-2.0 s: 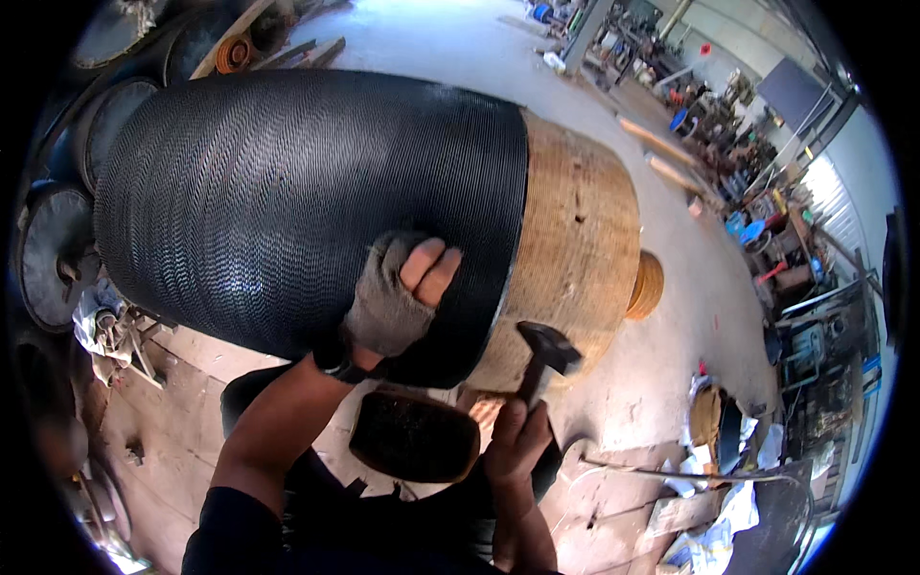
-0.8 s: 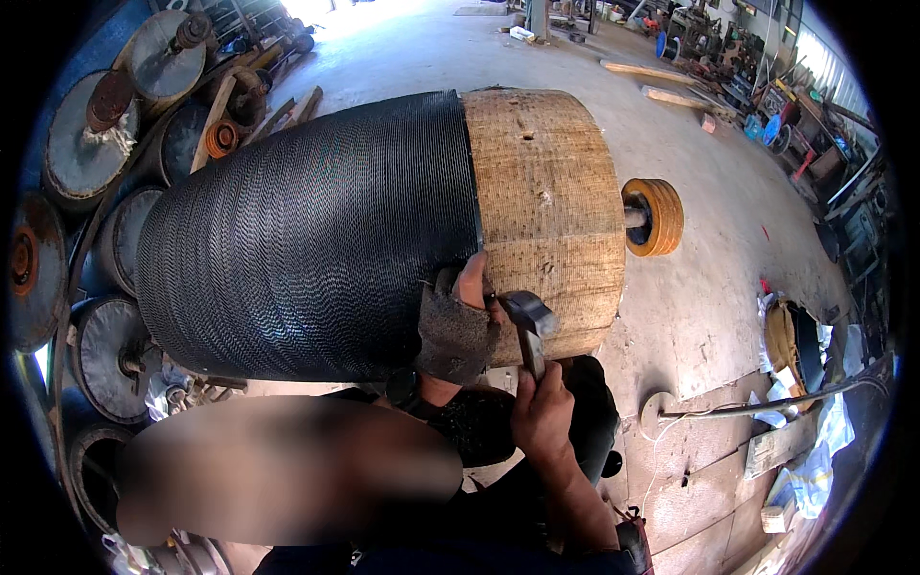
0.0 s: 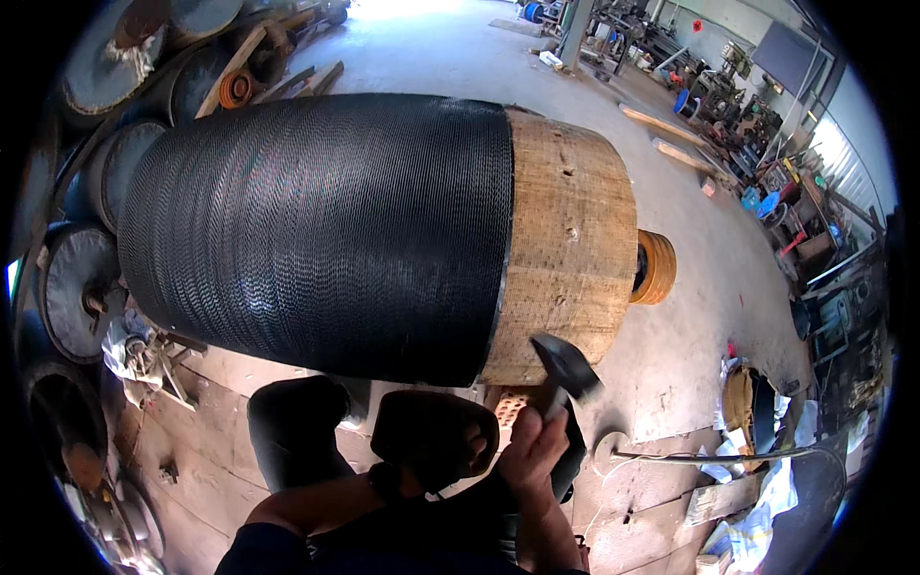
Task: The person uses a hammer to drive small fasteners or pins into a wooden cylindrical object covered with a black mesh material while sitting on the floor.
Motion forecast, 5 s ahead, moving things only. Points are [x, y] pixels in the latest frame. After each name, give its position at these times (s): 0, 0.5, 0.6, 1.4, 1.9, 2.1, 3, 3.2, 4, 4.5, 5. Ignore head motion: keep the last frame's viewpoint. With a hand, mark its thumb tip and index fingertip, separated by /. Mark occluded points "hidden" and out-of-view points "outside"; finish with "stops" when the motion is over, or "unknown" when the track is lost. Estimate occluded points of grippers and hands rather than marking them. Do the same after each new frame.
steel hammer: [558, 387] [530, 356] [527, 355] [551, 374] [524, 353] [560, 425] [519, 370] [515, 365] [538, 372] [524, 371] [527, 373]
left hand: [480, 461]/[486, 440] [489, 452]/[493, 434] [489, 451]/[494, 434] [491, 453]/[490, 437] [449, 343]/[460, 323] [429, 272]/[449, 253] [475, 340]/[492, 305] [478, 336]/[495, 299] [492, 334]/[499, 286] stops
right hand: [528, 404]/[532, 406] [526, 393]/[526, 401] [520, 389]/[523, 400] [526, 400]/[526, 405] [509, 389]/[522, 385] [517, 401]/[526, 399] [508, 404]/[517, 404] [503, 403]/[514, 400] [519, 405]/[528, 399] stops

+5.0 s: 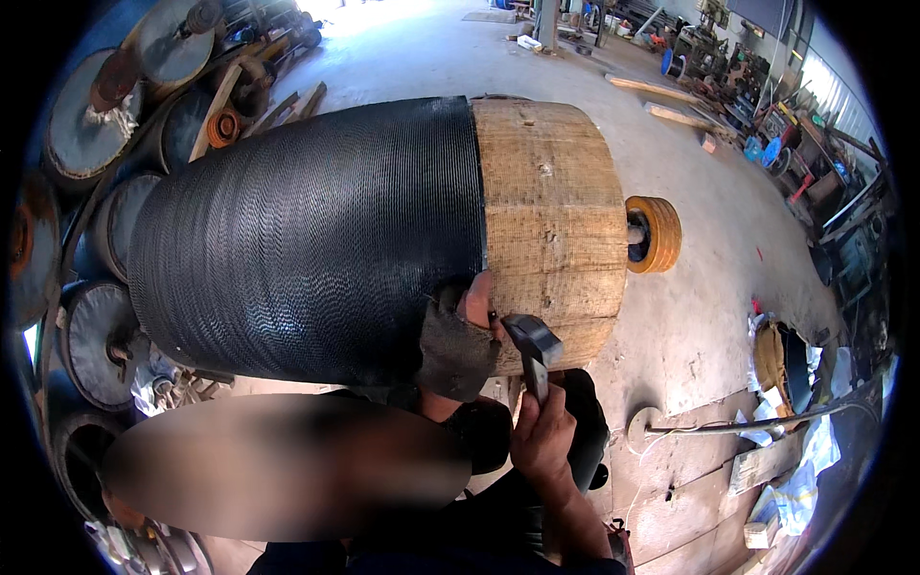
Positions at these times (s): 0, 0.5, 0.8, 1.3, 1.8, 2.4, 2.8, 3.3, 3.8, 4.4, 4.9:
steel hammer: [533, 359] [531, 347] [528, 342] [566, 366] [559, 365] [569, 378] [527, 336] [533, 351] [525, 356] [524, 345] [524, 335]
left hand: [490, 319]/[483, 270] [491, 443]/[500, 418] [496, 452]/[506, 437] [497, 455]/[510, 434] [493, 417]/[489, 383] [439, 292]/[443, 269] [430, 283]/[438, 260] [415, 253]/[425, 229] [471, 329]/[477, 296] [490, 320]/[499, 272] [491, 319]/[495, 258]
right hand: [523, 390]/[535, 386] [526, 390]/[535, 386] [526, 386]/[533, 391] [542, 396]/[540, 405] [533, 392]/[536, 397] [524, 384]/[535, 386] [531, 376]/[537, 382] [520, 384]/[534, 380] [520, 394]/[530, 398] [518, 387]/[527, 388] [526, 381]/[531, 376]

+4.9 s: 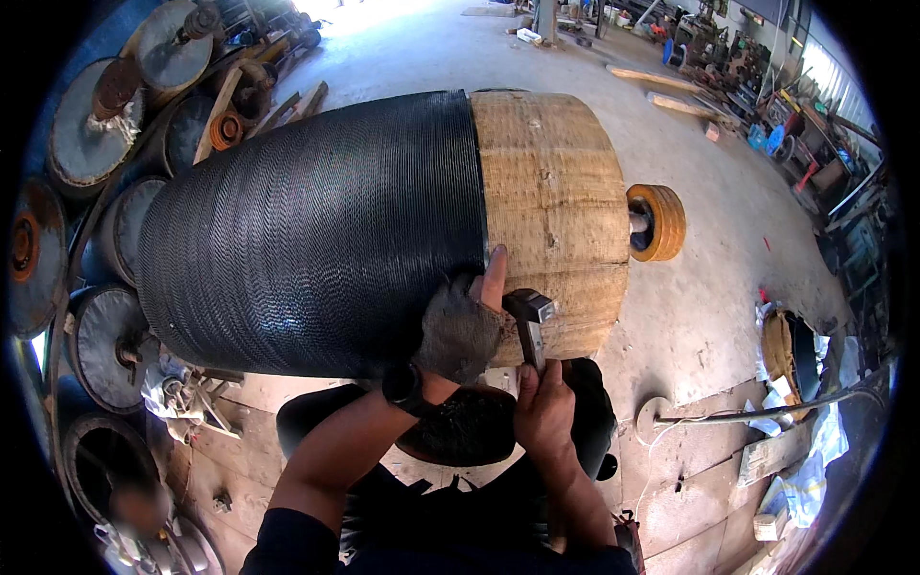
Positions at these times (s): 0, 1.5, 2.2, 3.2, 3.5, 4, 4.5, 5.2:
steel hammer: [529, 328] [584, 374] [587, 375] [596, 371] [578, 357] [537, 352] [528, 340] [532, 325]
left hand: [496, 313]/[498, 252] [502, 437]/[497, 416] [469, 368]/[471, 342] [432, 274]/[439, 246] [430, 267]/[441, 237] [465, 310]/[470, 282] [475, 314]/[480, 275] [493, 312]/[475, 257]
right hand: [532, 374]/[537, 369] [542, 395]/[545, 389] [538, 376]/[546, 367] [540, 381]/[542, 381] [541, 385]/[539, 383] [530, 387]/[539, 386] [523, 381]/[533, 378] [531, 372]/[538, 367]

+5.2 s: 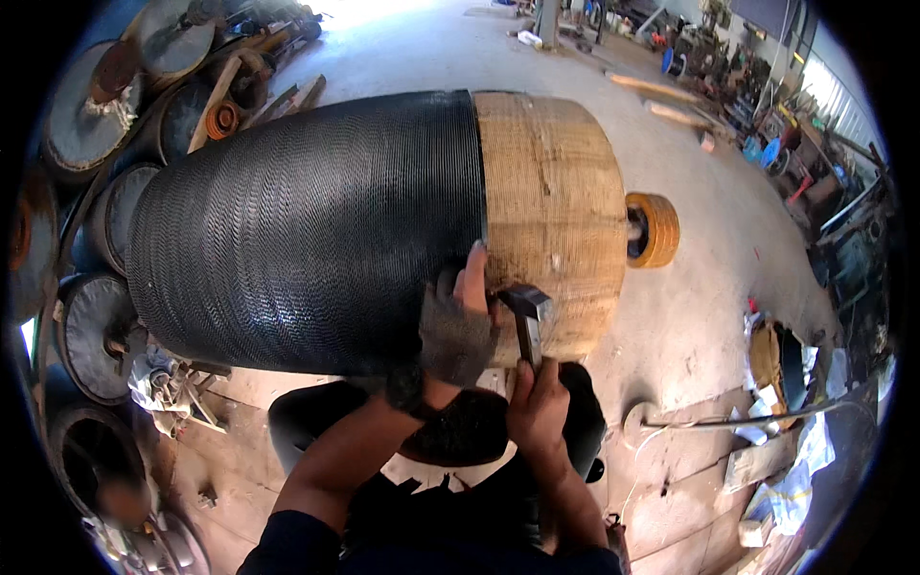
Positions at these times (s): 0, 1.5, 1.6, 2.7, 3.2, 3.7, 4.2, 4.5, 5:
steel hammer: [528, 325] [605, 390] [579, 362] [531, 331] [524, 347] [525, 332] [521, 320] [569, 367] [548, 335]
left hand: [489, 310]/[474, 254] [489, 414]/[489, 385] [487, 402]/[487, 372] [403, 235]/[414, 218] [475, 320]/[480, 288] [483, 301]/[482, 256] [492, 301]/[477, 249] [454, 408]/[447, 373] [487, 434]/[482, 423]
right hand: [525, 372]/[532, 367] [535, 376]/[544, 376] [531, 368]/[543, 369] [519, 369]/[534, 370] [521, 384]/[529, 391] [519, 372]/[528, 375] [523, 366]/[532, 365] [538, 385]/[546, 381] [535, 369]/[541, 370]

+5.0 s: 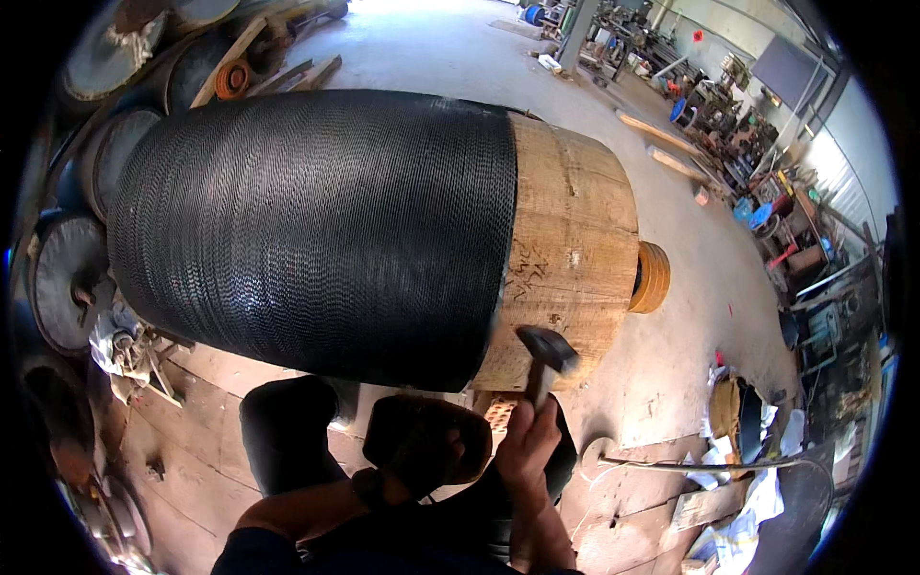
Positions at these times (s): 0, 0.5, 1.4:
steel hammer: [542, 368] [580, 408] [536, 381]
left hand: [463, 453]/[458, 441] [469, 462]/[472, 453] [428, 294]/[441, 278]
right hand: [526, 399]/[530, 400] [534, 405]/[529, 410] [510, 410]/[518, 405]

